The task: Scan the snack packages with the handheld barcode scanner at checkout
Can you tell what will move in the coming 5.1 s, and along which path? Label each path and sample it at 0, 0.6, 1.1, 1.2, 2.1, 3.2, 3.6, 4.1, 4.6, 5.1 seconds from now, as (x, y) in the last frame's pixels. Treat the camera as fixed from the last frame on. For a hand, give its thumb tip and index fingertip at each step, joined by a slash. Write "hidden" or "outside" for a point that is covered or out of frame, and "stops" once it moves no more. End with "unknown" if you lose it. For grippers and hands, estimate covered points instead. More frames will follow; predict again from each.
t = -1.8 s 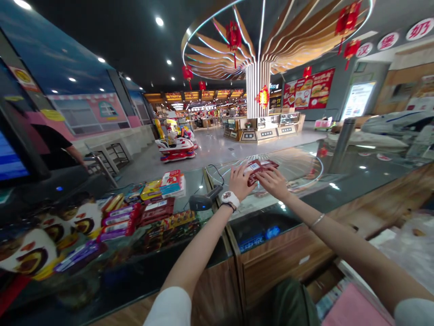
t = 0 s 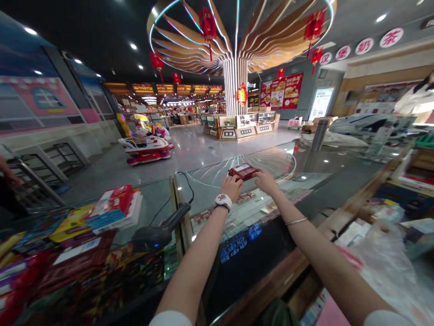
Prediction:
dark red snack packet: (78, 256) (78, 256) (78, 256) (78, 256) (78, 256) (99, 261) (105, 258) (101, 261) (90, 259) (118, 237)
left hand: (242, 184)/(243, 182) (240, 183)/(245, 178) (240, 182)/(243, 176) (240, 184)/(241, 174) (178, 219)/(176, 198) (84, 278)/(82, 254) (91, 284)/(84, 260) (87, 272)/(86, 265) (74, 271)/(82, 258) (121, 265)/(110, 226)
right hand: (257, 181)/(251, 177) (256, 180)/(251, 174) (256, 179)/(252, 171) (250, 178)/(248, 168) (180, 220)/(177, 198) (112, 277)/(104, 255) (114, 281)/(111, 256) (117, 272)/(105, 252) (102, 259)/(101, 258) (128, 249)/(123, 250)

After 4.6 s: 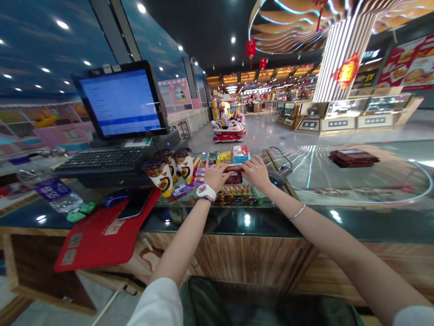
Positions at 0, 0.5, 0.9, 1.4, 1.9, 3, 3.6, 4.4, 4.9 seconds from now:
dark red snack packet: (233, 169) (248, 163) (249, 161) (253, 164) (253, 165) (243, 160) stops
black handheld barcode scanner: (276, 179) hidden hidden hidden hidden (271, 177) (274, 164) (269, 165) (268, 164)
left hand: (231, 170)/(231, 167) (250, 178)/(244, 156) (248, 176)/(245, 153) (248, 173)/(251, 154) (248, 175)/(253, 160) (238, 172)/(241, 159) (238, 172)/(239, 164) stops
right hand: (242, 170)/(239, 171) (258, 169)/(251, 171) (258, 170)/(252, 171) (259, 176)/(255, 164) (260, 175)/(257, 167) (282, 180)/(269, 173) (281, 172)/(273, 163) (273, 174)/(272, 168) (273, 174)/(273, 167)

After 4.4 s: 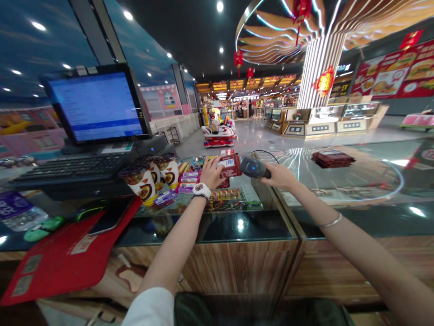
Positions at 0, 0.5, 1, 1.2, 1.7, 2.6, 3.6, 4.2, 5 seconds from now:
dark red snack packet: (229, 166) (228, 165) (228, 165) (228, 165) (229, 164) (242, 159) (322, 150) (329, 139) (327, 147)
black handheld barcode scanner: (255, 168) (254, 168) (254, 169) (254, 170) (256, 178) (253, 180) stops
left hand: (225, 177)/(225, 170) (225, 177)/(224, 170) (224, 177)/(225, 170) (224, 177)/(224, 169) (225, 176)/(224, 169) (238, 171)/(236, 163) (323, 165)/(320, 154) (326, 149)/(329, 147) (322, 154)/(327, 151)
right hand: (260, 178)/(259, 172) (260, 178)/(259, 171) (260, 179)/(258, 170) (260, 180)/(257, 170) (265, 184)/(255, 176) (268, 172)/(261, 166) (330, 168)/(317, 163) (339, 147)/(331, 144) (338, 151)/(331, 149)

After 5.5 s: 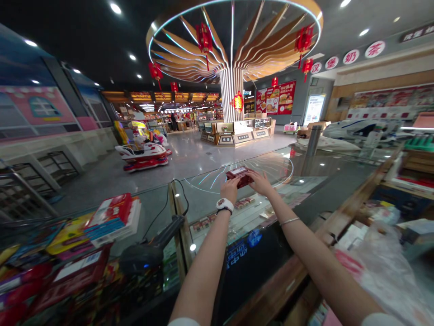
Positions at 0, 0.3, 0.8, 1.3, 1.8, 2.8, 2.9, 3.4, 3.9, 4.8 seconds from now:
dark red snack packet: (239, 173) (239, 175) (243, 180) stops
dark red snack packet: (78, 273) (78, 273) (78, 273) (78, 273) (78, 273) (78, 273) (78, 273) (82, 295) (93, 295) (81, 295)
left hand: (237, 184)/(241, 179) (234, 187)/(240, 178) (232, 192)/(233, 179) (207, 213)/(207, 192) (135, 272)/(136, 241) (77, 306)/(78, 276) (79, 308)/(81, 277) (81, 311)/(86, 296) (99, 312)/(98, 279) (88, 314)/(79, 280)
right hand: (251, 183)/(244, 174) (249, 187)/(244, 175) (244, 191)/(239, 175) (217, 209)/(210, 191) (157, 258)/(144, 233) (104, 295)/(95, 266) (104, 295)/(101, 264) (97, 303)/(103, 280) (109, 307)/(113, 275) (108, 303)/(92, 258)

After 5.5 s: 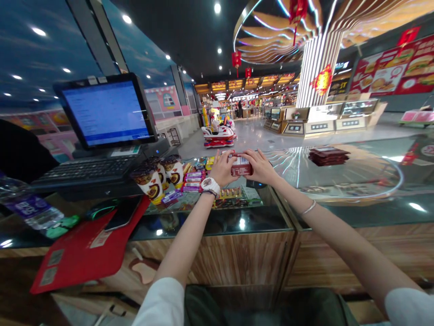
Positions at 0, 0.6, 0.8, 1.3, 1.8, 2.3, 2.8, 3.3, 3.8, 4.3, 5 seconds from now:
black handheld barcode scanner: (256, 183) (256, 183) (256, 183) (256, 183) (257, 180) (260, 171) (272, 154) (261, 165) (261, 164) (260, 166) (255, 178)
right hand: (246, 174)/(239, 155) (250, 172)/(245, 158) (250, 167)/(247, 152) (275, 171)/(260, 164) (268, 180)/(255, 175) (269, 174)/(257, 167) (276, 163)/(272, 152) (266, 174)/(262, 166) (265, 173)/(262, 166) (265, 175)/(262, 166) (263, 183)/(255, 177)

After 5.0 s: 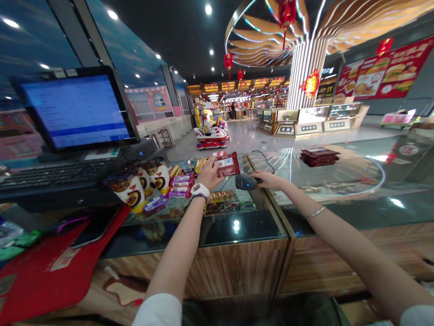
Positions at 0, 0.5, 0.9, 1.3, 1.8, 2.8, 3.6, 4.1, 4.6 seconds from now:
dark red snack packet: (227, 165) (231, 161) (248, 157) (283, 154) (313, 159) (317, 138) (315, 144) stops
left hand: (223, 176)/(223, 166) (229, 172)/(225, 161) (247, 167)/(245, 155) (285, 166)/(282, 154) (318, 169)/(313, 158) (315, 144)/(319, 142) (313, 150)/(317, 147) (311, 155)/(305, 146) (314, 168)/(306, 158)
right hand: (256, 187)/(247, 181) (258, 180)/(245, 170) (259, 167)/(251, 153) (291, 166)/(282, 156) (319, 169)/(314, 166) (324, 144)/(320, 139) (327, 152)/(320, 145) (331, 154)/(331, 141) (319, 169)/(321, 161)

